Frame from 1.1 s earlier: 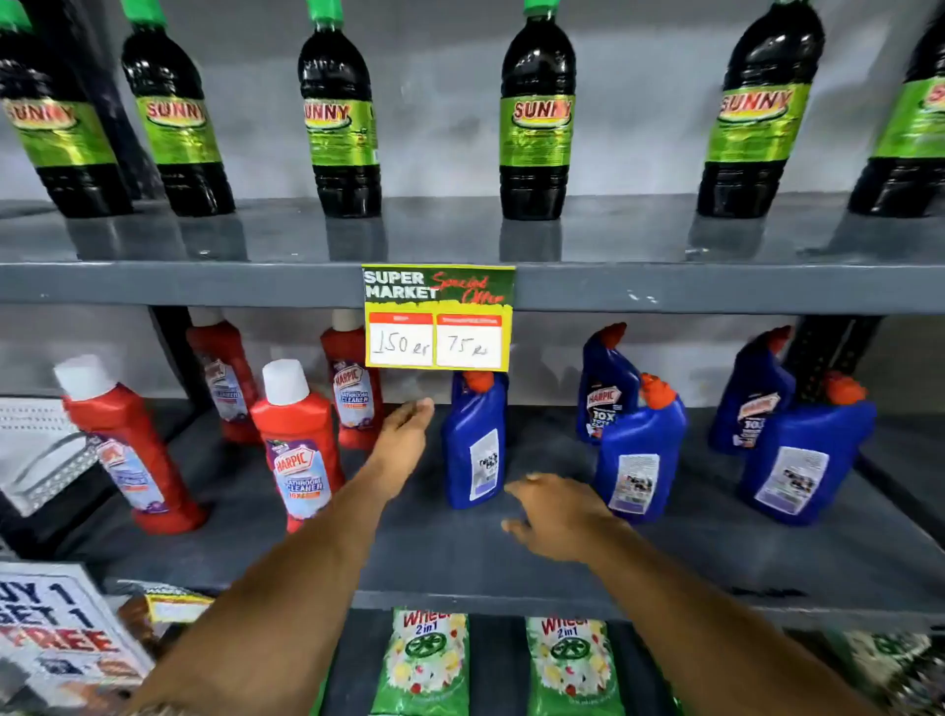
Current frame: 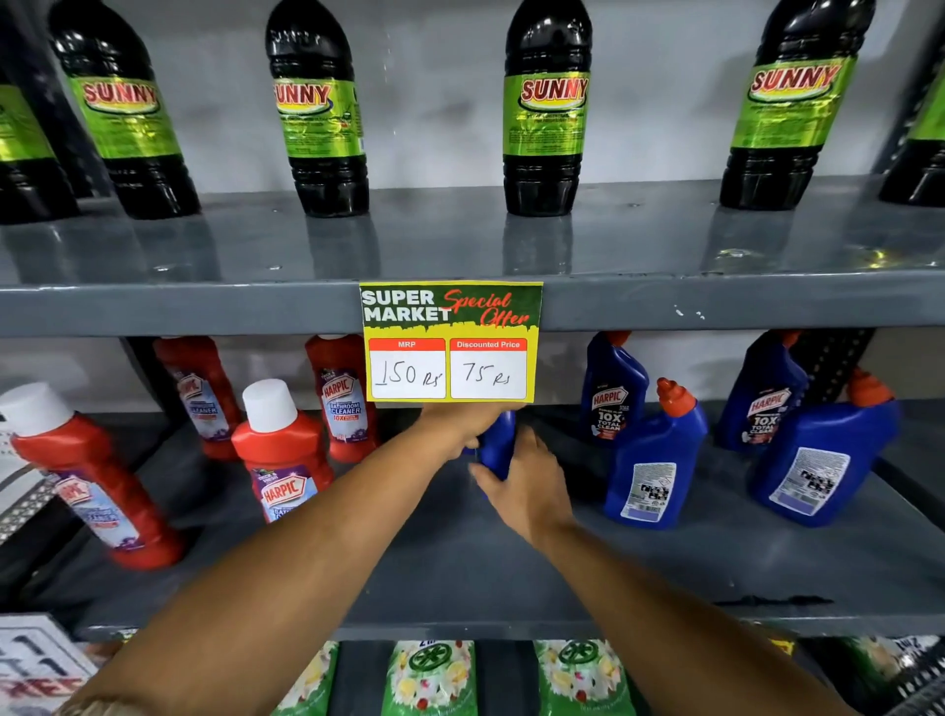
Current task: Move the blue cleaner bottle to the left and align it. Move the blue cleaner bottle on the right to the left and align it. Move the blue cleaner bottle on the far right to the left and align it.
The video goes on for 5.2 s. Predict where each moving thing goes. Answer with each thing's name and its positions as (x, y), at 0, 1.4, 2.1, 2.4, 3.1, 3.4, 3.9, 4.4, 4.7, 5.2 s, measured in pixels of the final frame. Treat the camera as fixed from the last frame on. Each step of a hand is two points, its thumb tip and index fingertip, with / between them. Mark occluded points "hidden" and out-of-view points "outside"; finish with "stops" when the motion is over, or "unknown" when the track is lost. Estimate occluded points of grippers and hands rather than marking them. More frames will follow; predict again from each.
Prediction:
blue Harpic cleaner bottle: (654, 459) (654, 459) (685, 418) (705, 406) (690, 446) (736, 443) stops
blue Harpic cleaner bottle: (824, 453) (824, 453) (824, 453) (824, 453) (824, 453) (824, 453) (837, 455) (832, 450) (866, 414) (868, 409)
left hand: (520, 399)/(503, 389) (671, 469)/(632, 412) (715, 391)/(670, 372) (726, 374)/(694, 357) (668, 453)/(631, 414) (721, 493)/(680, 484) (921, 442)/(874, 418) (926, 439)/(857, 404) outside/(919, 338) (886, 398)/(883, 359)
right hand: (473, 466)/(501, 439) (585, 527)/(579, 509) (639, 492)/(685, 434) (667, 442)/(694, 399) (660, 484)/(656, 436) (693, 500)/(697, 451) (852, 506)/(870, 482) (857, 506)/(879, 469) (842, 458)/(908, 422) (852, 455)/(872, 414)

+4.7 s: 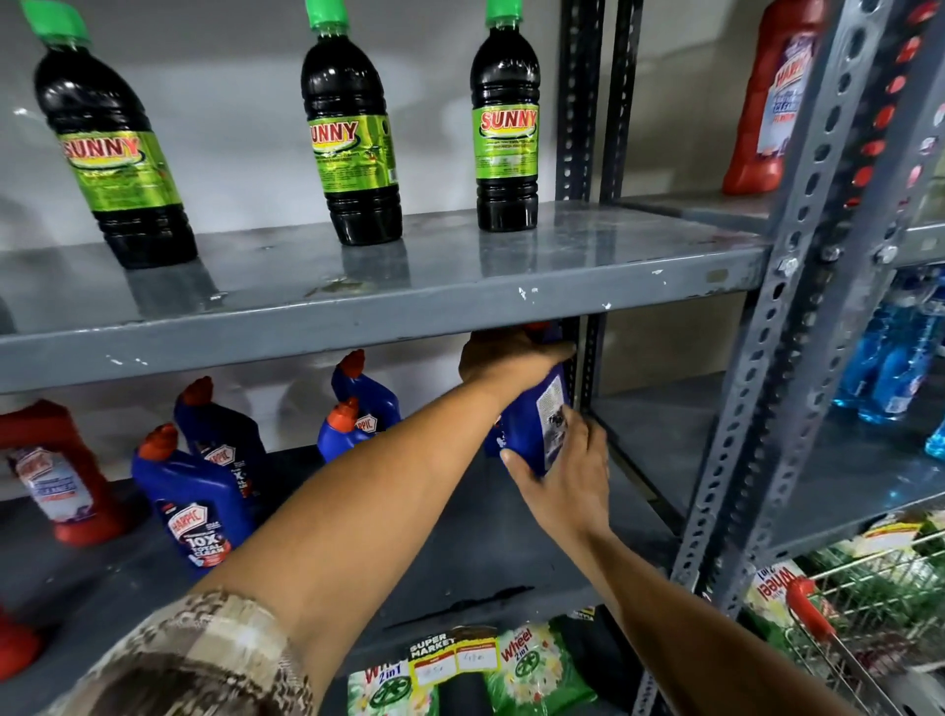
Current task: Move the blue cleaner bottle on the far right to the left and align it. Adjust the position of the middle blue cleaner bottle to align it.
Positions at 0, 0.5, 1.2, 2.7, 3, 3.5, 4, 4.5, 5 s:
blue Harpic cleaner bottle: (193, 503) (193, 503) (193, 503) (193, 503) (193, 503) (193, 503) (194, 502) (159, 562) (147, 568)
blue Harpic cleaner bottle: (344, 437) (344, 437) (344, 437) (344, 437) (348, 503) (365, 514) stops
blue Harpic cleaner bottle: (534, 410) (542, 405) (519, 447) (542, 482) stops
left hand: (583, 340)/(545, 340) (521, 396)/(525, 362) (511, 441)/(501, 409) (342, 509)/(350, 493) (344, 542)/(354, 521) (276, 574)/(274, 545) (150, 515)/(182, 524) (105, 592)/(135, 567) (103, 597)/(118, 571)
right hand: (508, 454)/(563, 412) (529, 449)/(548, 409) (526, 481)/(533, 441) (398, 502)/(407, 448) (403, 524)/(412, 483) (361, 580)/(365, 551) (210, 531)/(237, 465) (196, 581)/(212, 523) (182, 590)/(205, 523)

